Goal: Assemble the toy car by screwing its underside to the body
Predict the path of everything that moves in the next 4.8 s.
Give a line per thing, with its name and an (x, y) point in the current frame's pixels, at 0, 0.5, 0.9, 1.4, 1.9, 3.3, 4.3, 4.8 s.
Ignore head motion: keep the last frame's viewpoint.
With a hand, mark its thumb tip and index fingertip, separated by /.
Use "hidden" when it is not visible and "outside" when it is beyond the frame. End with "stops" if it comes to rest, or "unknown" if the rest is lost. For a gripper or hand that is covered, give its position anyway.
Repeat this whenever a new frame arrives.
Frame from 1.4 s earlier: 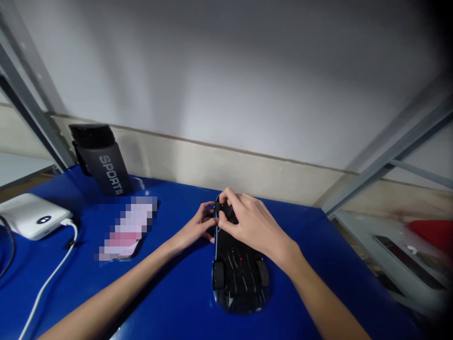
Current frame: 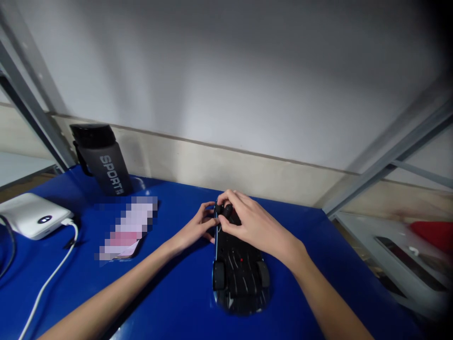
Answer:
small black-handled screwdriver: (226, 209) (227, 210) (226, 208) (226, 211) (223, 210) (228, 211) (246, 213) (246, 216)
left hand: (222, 215)/(219, 205) (222, 216)/(219, 204) (222, 216)/(219, 203) (223, 215)/(219, 204) (222, 217)/(219, 204) (218, 221)/(218, 220) (222, 240)/(223, 237) (222, 240)/(221, 237)
right hand: (225, 217)/(220, 209) (226, 217)/(222, 209) (229, 212)/(225, 211) (226, 216)/(224, 213) (228, 212)/(221, 214) (226, 212)/(223, 209) (259, 208)/(255, 208) (258, 209)/(255, 209)

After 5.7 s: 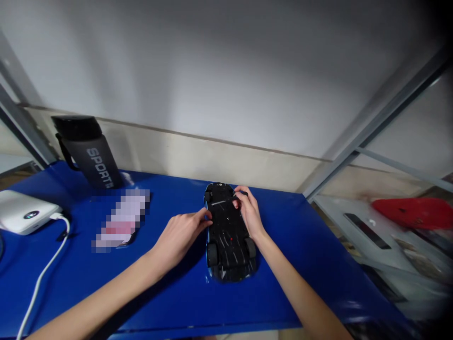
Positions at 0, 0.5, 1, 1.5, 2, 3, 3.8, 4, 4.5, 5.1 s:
small black-handled screwdriver: (229, 199) (233, 205) (219, 208) (211, 202) (214, 205) (214, 204) (215, 203) (215, 204) (215, 203) (214, 200)
left hand: (210, 223)/(210, 222) (213, 225)/(213, 207) (212, 226)/(214, 211) (212, 226)/(214, 210) (212, 225)/(215, 208) (212, 225)/(215, 207) (212, 224)/(212, 214) stops
right hand: (238, 193)/(236, 191) (234, 194)/(234, 199) (221, 200)/(223, 203) (209, 196)/(206, 196) (214, 200)/(215, 199) (215, 199)/(213, 197) (215, 199)/(212, 191) (215, 200)/(212, 195) stops

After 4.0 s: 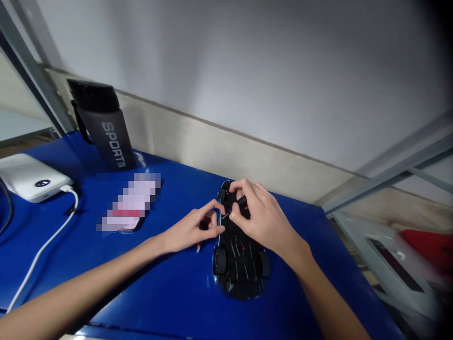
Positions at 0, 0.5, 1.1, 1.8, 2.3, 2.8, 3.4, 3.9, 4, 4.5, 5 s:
small black-handled screwdriver: (234, 207) (234, 206) (234, 202) (234, 204) (234, 202) (233, 204) (234, 204) (240, 206) (253, 197) stops
right hand: (235, 202)/(232, 195) (235, 203)/(232, 200) (233, 201)/(231, 199) (234, 203)/(227, 192) (233, 201)/(228, 191) (232, 202)/(228, 194) (235, 199)/(231, 195) (244, 198)/(240, 192) (258, 191)/(256, 188) (265, 196)/(261, 196) (265, 196)/(260, 196)

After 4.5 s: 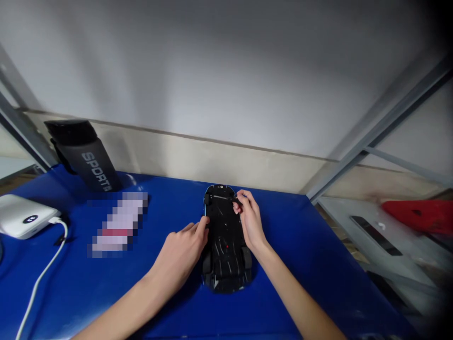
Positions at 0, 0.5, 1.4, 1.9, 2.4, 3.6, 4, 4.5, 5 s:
small black-handled screwdriver: (229, 198) (229, 200) (229, 200) (229, 201) (230, 200) (229, 202) (228, 203) (226, 202) (227, 207)
left hand: (204, 231)/(206, 225) (209, 224)/(206, 225) (207, 226)/(207, 223) (208, 225)/(208, 223) (207, 226)/(211, 220) (206, 226)/(209, 222) (206, 225)/(206, 217) (207, 223)/(208, 221) (209, 227)/(212, 207)
right hand: (240, 195)/(238, 195) (240, 195)/(238, 195) (240, 196)/(239, 195) (239, 196)/(239, 195) (239, 196)/(239, 195) (239, 197)/(238, 196) (238, 198)/(237, 196) (237, 197)/(236, 195) (226, 196)/(226, 203)

